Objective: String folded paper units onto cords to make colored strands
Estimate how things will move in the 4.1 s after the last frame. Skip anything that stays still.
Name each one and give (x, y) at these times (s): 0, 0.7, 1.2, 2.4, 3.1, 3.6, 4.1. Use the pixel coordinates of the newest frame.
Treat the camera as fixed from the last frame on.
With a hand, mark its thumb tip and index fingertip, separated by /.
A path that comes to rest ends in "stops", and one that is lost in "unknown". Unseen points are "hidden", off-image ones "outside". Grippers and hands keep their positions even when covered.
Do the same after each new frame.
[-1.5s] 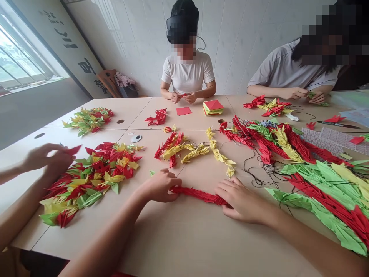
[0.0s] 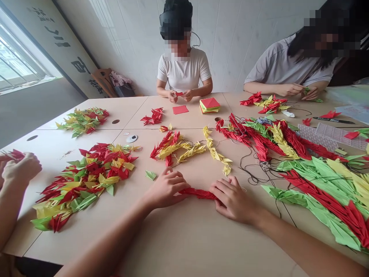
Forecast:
red folded-paper strand: (199, 193) (199, 192) (196, 192) (191, 189) (188, 192) (187, 192) (193, 194)
left hand: (191, 194)/(192, 188) (195, 205)/(197, 174) (192, 193)/(195, 179) (193, 197)/(196, 182) (198, 196)/(198, 192) (206, 205)/(208, 192) (191, 196)/(196, 177)
right hand: (217, 199)/(210, 195) (210, 197)/(204, 187) (214, 191)/(209, 191) (213, 192)/(211, 197) (212, 194)/(214, 199) (212, 194)/(214, 200) (221, 193)/(224, 199)

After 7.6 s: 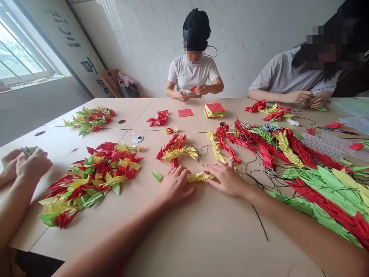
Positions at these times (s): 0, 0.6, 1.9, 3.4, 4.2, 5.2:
yellow folded-paper strand on white cord: (198, 177) (202, 189) (203, 207) (199, 201) (201, 190) (202, 190)
left hand: (192, 185)/(190, 175) (195, 196)/(201, 188) (197, 213)/(200, 205) (185, 206)/(193, 197) (192, 193)/(197, 183) (185, 197)/(189, 187)
right hand: (207, 178)/(202, 173) (197, 165)/(192, 166) (220, 181)/(205, 168) (251, 152)/(245, 152) unknown

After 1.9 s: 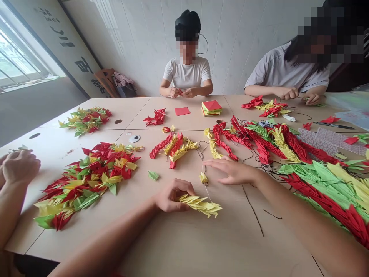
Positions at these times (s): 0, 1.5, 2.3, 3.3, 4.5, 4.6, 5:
yellow folded-paper strand on white cord: (199, 205) (194, 199) (197, 189) (199, 188) (200, 191) stops
left hand: (192, 212)/(197, 203) (180, 204)/(189, 195) (189, 192)/(194, 182) (182, 196)/(186, 186) (190, 198)/(189, 189) stops
right hand: (217, 178)/(202, 166) (245, 149)/(239, 149) unknown

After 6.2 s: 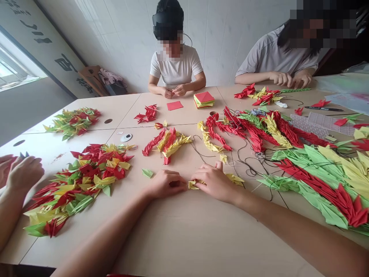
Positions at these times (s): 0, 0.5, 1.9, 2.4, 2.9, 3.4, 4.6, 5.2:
yellow folded-paper strand on white cord: (202, 183) (201, 182) (206, 182) (201, 179) (200, 176) stops
left hand: (185, 188)/(185, 186) (186, 187)/(185, 187) (168, 174)/(166, 179) (162, 167)/(161, 172) (161, 167)/(160, 172) (166, 175)/(163, 178) (167, 171)/(164, 175) (166, 169)/(164, 173)
right hand: (195, 182)/(194, 186) (195, 183)/(192, 179) (239, 172)/(243, 173) (249, 185)/(242, 185) (251, 169)/(263, 176) (255, 169)/(259, 172) (246, 178)/(239, 172) (245, 176)/(255, 178)

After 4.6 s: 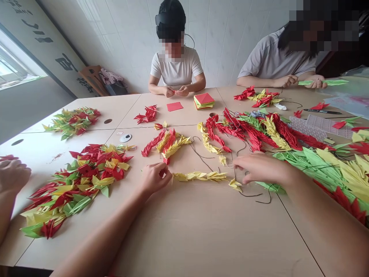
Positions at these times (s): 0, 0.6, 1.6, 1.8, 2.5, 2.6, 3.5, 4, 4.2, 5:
yellow folded-paper strand on white cord: (201, 176) (201, 177) (208, 139) (207, 142) (207, 147) stops
yellow folded-paper strand on black cord: (176, 145) (176, 145) (176, 145) (176, 145) (176, 145) (176, 145) (173, 150) (171, 184) (171, 185) (190, 185)
left hand: (167, 172)/(164, 176) (166, 170)/(163, 174) (194, 107)/(192, 111) (201, 104)/(199, 104) (180, 183)/(174, 188) (172, 172)/(168, 174) (155, 157)/(156, 156) (155, 166)/(155, 165) (156, 166)/(155, 166) (163, 186)/(168, 190)
right hand: (245, 180)/(239, 173) (244, 178)/(255, 180) (234, 165)/(248, 171) (231, 170)/(240, 174) (211, 215)/(217, 214) (207, 223)/(210, 222) (206, 225)/(213, 222) (206, 206)/(206, 199) (196, 191)/(195, 189) (253, 175)/(251, 180)

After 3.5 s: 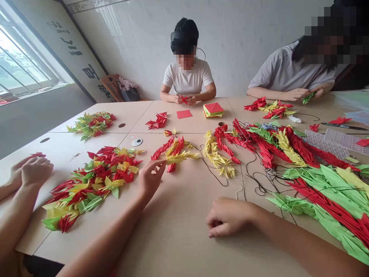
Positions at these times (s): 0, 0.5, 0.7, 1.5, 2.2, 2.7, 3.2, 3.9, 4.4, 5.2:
yellow folded-paper strand on black cord: (182, 157) (178, 191) (179, 192) (197, 194) (196, 193) (195, 192) (200, 195) (202, 197) (207, 194) (206, 196)
left hand: (165, 163)/(166, 162) (165, 172)/(164, 171) (165, 172)/(165, 172) (171, 193)/(175, 197) (168, 193)/(180, 187) (167, 193)/(180, 185) (166, 193)/(179, 185) (195, 204)/(194, 193) (195, 202)/(194, 195) (197, 203)/(197, 193)
right hand: (213, 238)/(219, 236) (213, 218)/(213, 210) (203, 200)/(202, 198) (264, 190)/(262, 195) (230, 193)/(233, 193) (216, 194)/(208, 190) (219, 200)/(204, 185) (214, 209)/(203, 188) (219, 199)/(210, 185) (226, 195)/(225, 197)

